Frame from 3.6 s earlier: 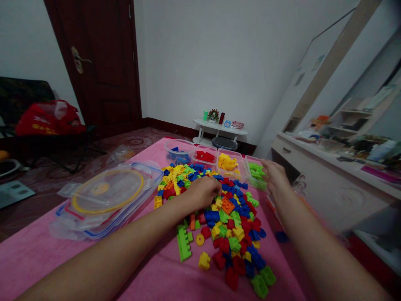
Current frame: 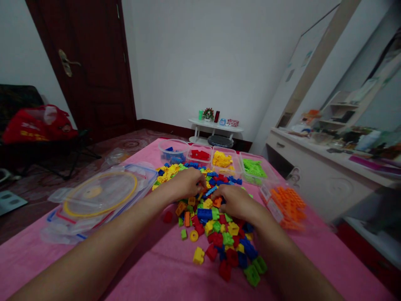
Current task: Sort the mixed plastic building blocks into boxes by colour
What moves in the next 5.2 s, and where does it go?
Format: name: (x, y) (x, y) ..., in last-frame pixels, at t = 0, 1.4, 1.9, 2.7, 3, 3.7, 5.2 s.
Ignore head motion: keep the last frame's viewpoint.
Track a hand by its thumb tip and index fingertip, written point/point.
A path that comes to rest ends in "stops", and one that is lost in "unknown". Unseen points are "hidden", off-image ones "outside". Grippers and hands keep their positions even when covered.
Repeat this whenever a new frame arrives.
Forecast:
left hand: (199, 189)/(206, 191) (209, 175)/(210, 173) (204, 179)/(208, 175) (204, 186)/(207, 174) (203, 192)/(205, 187) (203, 192)/(207, 183) (218, 188)/(216, 176)

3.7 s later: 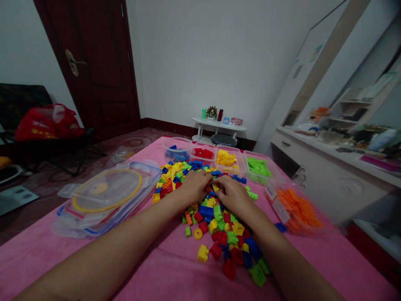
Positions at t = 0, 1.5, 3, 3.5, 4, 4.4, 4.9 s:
bunch of red blocks: hidden hidden hidden (200, 176) (214, 182) (203, 146) hidden
left hand: (207, 190)/(211, 181) (222, 186)/(221, 174) (192, 199)/(195, 189) (204, 188)/(207, 181) (217, 171)/(223, 177) (205, 135)/(206, 138) (223, 186)/(228, 176)
right hand: (220, 191)/(214, 184) (219, 174)/(218, 171) (252, 185)/(252, 183) (250, 194)/(247, 192) (228, 169)/(228, 162) (243, 160)/(242, 157) (232, 186)/(226, 174)

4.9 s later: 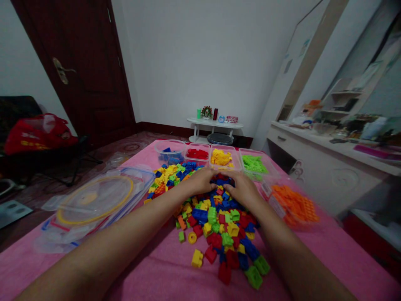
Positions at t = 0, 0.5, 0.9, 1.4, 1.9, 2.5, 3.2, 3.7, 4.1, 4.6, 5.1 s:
bunch of blue blocks: hidden hidden hidden (212, 182) (163, 137) hidden hidden hidden hidden hidden hidden
left hand: (217, 186)/(222, 175) (208, 186)/(210, 180) (206, 179)/(211, 170) (217, 168)/(221, 178) (166, 127)/(169, 130) (183, 176)/(193, 172) (197, 169)/(194, 173) (207, 165)/(212, 173) (187, 174)/(187, 173) (185, 189)/(180, 183) (209, 166)/(218, 177)
right hand: (227, 185)/(220, 173) (220, 186)/(218, 182) (227, 167)/(227, 170) (216, 174)/(212, 170) (225, 167)/(222, 168) (225, 198)/(216, 185) (223, 193)/(221, 186) (216, 178)/(213, 175) (222, 210)/(216, 206) (219, 204)/(220, 199) (211, 178)/(210, 171)

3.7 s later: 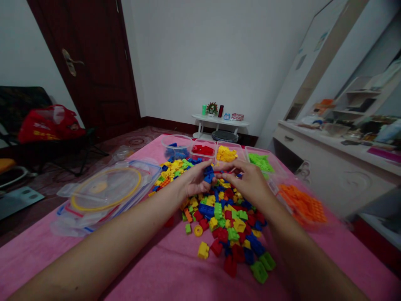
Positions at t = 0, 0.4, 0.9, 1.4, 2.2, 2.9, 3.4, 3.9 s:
left hand: (215, 161)/(220, 169) (194, 169)/(194, 168) (192, 183)/(186, 178) (218, 162)/(226, 173) (188, 134)/(186, 135) (205, 178)/(206, 171) (194, 171)/(196, 169) (188, 180)/(194, 176)
right hand: (224, 175)/(221, 171) (228, 206)/(222, 202) (226, 201)/(226, 196) (219, 174)/(218, 167) (231, 164)/(230, 164) (257, 201)/(245, 188) (219, 190)/(212, 168) (210, 215)/(199, 209)

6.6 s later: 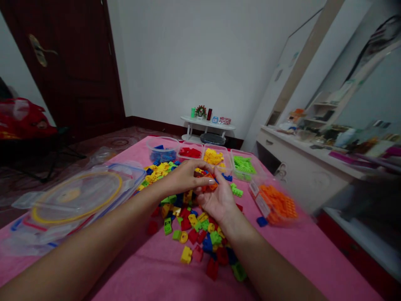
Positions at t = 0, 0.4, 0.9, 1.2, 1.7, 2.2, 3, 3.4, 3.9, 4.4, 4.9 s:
narrow orange block: (210, 187) (220, 175) hidden hidden hidden hidden hidden hidden hidden hidden hidden
small orange block: (199, 174) (214, 172) hidden hidden hidden hidden hidden hidden hidden hidden hidden
left hand: (214, 181)/(217, 174) (203, 149)/(208, 160) (212, 174)/(213, 176) outside/(270, 269) (218, 221)/(215, 221) (229, 211)/(222, 207) unknown
right hand: (214, 166)/(201, 172) (223, 159)/(216, 164) unknown

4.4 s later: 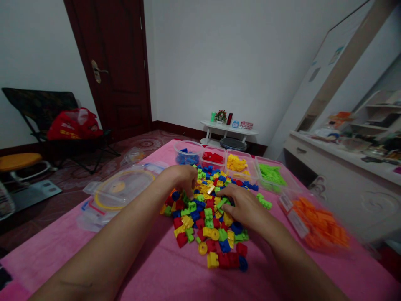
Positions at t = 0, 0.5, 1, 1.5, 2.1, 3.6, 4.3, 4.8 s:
bunch of green blocks: hidden hidden (219, 186) (222, 173) (223, 180) (220, 191) (224, 175) (234, 194)
left hand: (190, 199)/(194, 191) (214, 173)/(213, 176) (216, 192)/(221, 186) (223, 169)/(221, 167) (226, 168)/(228, 171) (225, 199)/(225, 198) (224, 162)/(227, 160) (241, 170)/(245, 169)
right hand: (225, 204)/(218, 195) (231, 186)/(230, 181) (241, 221)/(228, 207) (234, 241)/(223, 214) (236, 201)/(237, 200) (249, 213)/(247, 208) (240, 176)/(230, 177) (244, 179)/(233, 175)

